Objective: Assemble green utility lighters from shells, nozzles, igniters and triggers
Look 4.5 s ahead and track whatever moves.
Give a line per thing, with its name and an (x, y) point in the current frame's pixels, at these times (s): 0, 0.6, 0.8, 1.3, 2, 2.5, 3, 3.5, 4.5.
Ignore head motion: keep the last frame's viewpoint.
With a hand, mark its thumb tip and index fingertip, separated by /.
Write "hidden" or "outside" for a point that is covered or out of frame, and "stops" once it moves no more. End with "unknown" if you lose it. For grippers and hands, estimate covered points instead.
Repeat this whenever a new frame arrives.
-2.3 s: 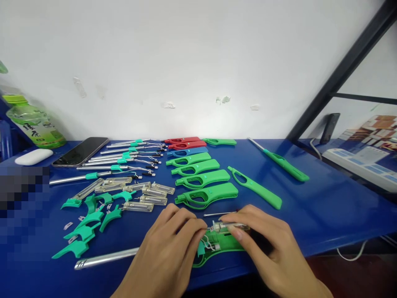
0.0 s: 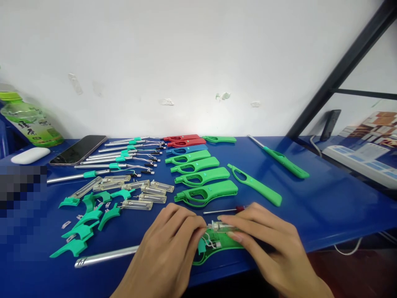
clear plastic fuel tank: (225, 226) (225, 227) (227, 226) (229, 227) (228, 227) (228, 228) (229, 228) (229, 229) (228, 234)
left hand: (199, 228)/(209, 235) (199, 230)/(211, 234) (200, 231)/(211, 229) (204, 230)/(214, 235) (199, 233)/(212, 231) (187, 241)/(199, 230) (183, 240)/(196, 235) (179, 240)/(195, 236) (172, 246)/(199, 237)
right hand: (233, 230)/(220, 221) (234, 232)/(220, 221) (236, 230)/(224, 223) (237, 229)/(225, 225) (236, 227)/(225, 223) (238, 226)/(226, 223) (238, 225)/(227, 220) (238, 224)/(226, 222) (244, 233)/(224, 227)

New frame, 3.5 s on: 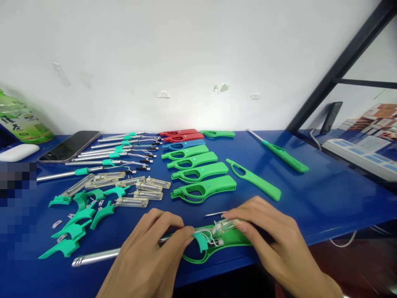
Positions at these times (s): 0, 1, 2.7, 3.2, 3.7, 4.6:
green utility lighter with metal nozzle: (194, 243) (197, 243) hidden hidden (182, 240) (179, 242)
green lighter shell half: (254, 180) (254, 180) (260, 172) (292, 171) (211, 238) (210, 240)
left hand: (176, 238)/(192, 233) (168, 243)/(196, 234) unknown
right hand: (236, 221)/(224, 218) (242, 229)/(222, 224) (278, 186)/(275, 175) (289, 198)/(281, 179) (251, 242)/(226, 223) (245, 248)/(219, 229)

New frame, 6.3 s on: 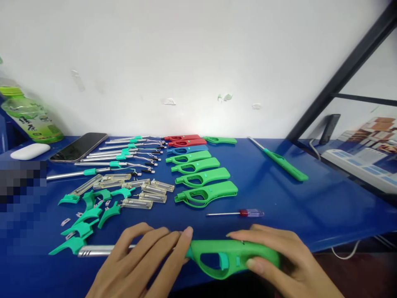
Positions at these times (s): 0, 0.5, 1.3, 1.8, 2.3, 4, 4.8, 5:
green utility lighter with metal nozzle: (197, 251) (284, 166) (208, 260) (183, 246) (215, 241) stops
green lighter shell half: (232, 254) (299, 180) hidden hidden hidden hidden hidden hidden
small screwdriver with red and purple handle: (239, 213) (239, 213) (239, 213) (239, 213) (239, 214) (287, 208) (281, 177) (277, 177)
right hand: (248, 262)/(238, 237) (303, 183)/(297, 175) (269, 260)/(253, 231) (234, 251)/(217, 234) (254, 221)/(243, 209) (297, 201)/(297, 194) (295, 159)/(297, 143) (291, 158)/(291, 143)

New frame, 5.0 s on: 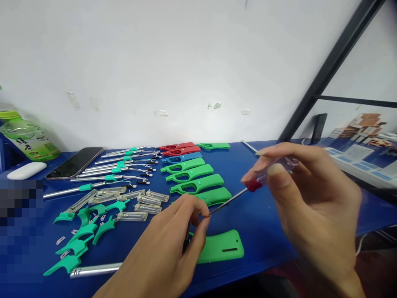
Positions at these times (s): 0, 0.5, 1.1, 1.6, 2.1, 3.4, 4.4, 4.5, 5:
small screwdriver with red and purple handle: (251, 185) (253, 185) (247, 190) (250, 192) (263, 208) (283, 210) (292, 209) (293, 210) (291, 215)
tiny metal screw: (209, 216) (207, 214) (211, 218) (217, 224) (235, 230) (241, 230) stops
left hand: (202, 220)/(207, 222) (200, 216)/(206, 220) (203, 224)/(209, 224) (212, 226)/(214, 229) (227, 229)/(234, 236) (231, 230)/(239, 237) (232, 230)/(240, 235) (233, 230)/(241, 236) (234, 232)/(247, 217)
right hand: (261, 167)/(260, 154) (266, 167)/(268, 153) (257, 177)/(260, 139) (259, 176)/(265, 155) (266, 201)/(267, 173) (289, 202)/(306, 186) (316, 200)/(327, 188) (318, 202)/(326, 190) (307, 211)/(326, 192)

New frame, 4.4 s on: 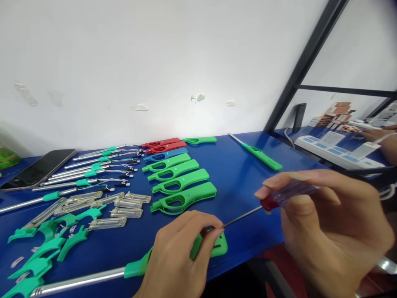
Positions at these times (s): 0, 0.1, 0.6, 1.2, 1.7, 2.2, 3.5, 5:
small screwdriver with red and purple handle: (265, 204) (267, 205) (263, 212) (239, 218) (232, 221) (226, 225) (227, 218) (233, 230)
left hand: (213, 227)/(221, 232) (214, 228)/(222, 233) (215, 229)/(226, 214) (218, 232)/(232, 219) (211, 250)/(218, 232) (212, 249)/(219, 230) (207, 253)/(214, 232) (204, 254)/(214, 232)
right hand: (288, 193)/(298, 180) (290, 194)/(298, 182) (280, 204)/(296, 185) (243, 216)/(233, 200) (237, 216)/(226, 206) (233, 222)/(218, 204) (241, 215)/(223, 213) (237, 216)/(219, 209)

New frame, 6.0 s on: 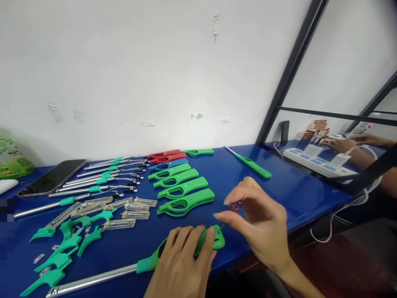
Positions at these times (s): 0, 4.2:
small screwdriver with red and purple handle: (232, 211) (223, 212)
left hand: (208, 250)/(215, 228) (169, 247)/(185, 241)

